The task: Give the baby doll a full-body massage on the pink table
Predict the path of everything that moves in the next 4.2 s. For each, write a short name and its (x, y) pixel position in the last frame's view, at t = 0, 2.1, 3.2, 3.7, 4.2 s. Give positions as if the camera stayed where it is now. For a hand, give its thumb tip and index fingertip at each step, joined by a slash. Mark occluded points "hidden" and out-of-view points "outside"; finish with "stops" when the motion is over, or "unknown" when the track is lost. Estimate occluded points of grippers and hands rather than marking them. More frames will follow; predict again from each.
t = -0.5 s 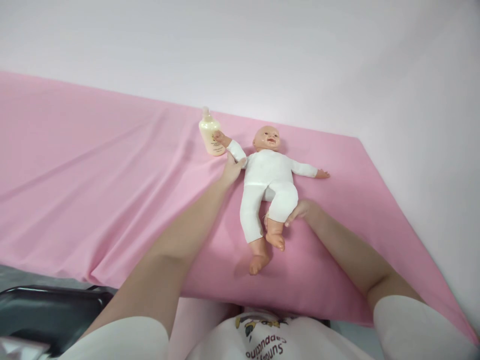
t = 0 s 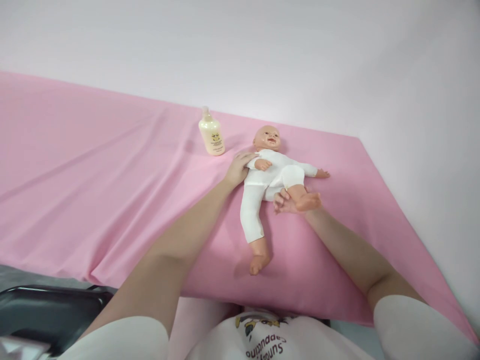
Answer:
left hand: (252, 164)/(258, 157) (253, 162)/(256, 157) (236, 149)/(233, 149) (237, 148)/(232, 148) (251, 167)/(257, 160)
right hand: (307, 188)/(288, 198) (296, 178)/(284, 191) (293, 233)/(275, 232) (289, 235)/(270, 231) (297, 178)/(288, 190)

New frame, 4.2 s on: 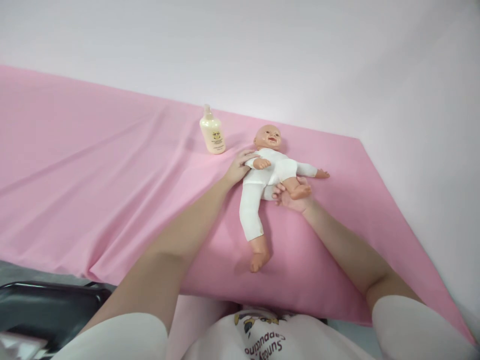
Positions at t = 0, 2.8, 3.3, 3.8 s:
left hand: (251, 166)/(258, 159) (252, 166)/(258, 157) (227, 146)/(223, 143) (233, 147)/(229, 144)

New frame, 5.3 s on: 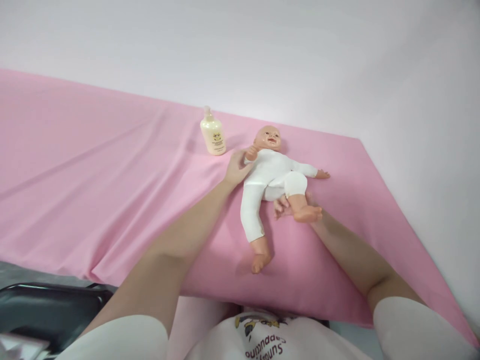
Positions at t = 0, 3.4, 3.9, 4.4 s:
right hand: (303, 193)/(286, 206) (299, 181)/(284, 191) (283, 229)/(268, 226) (304, 188)/(287, 196)

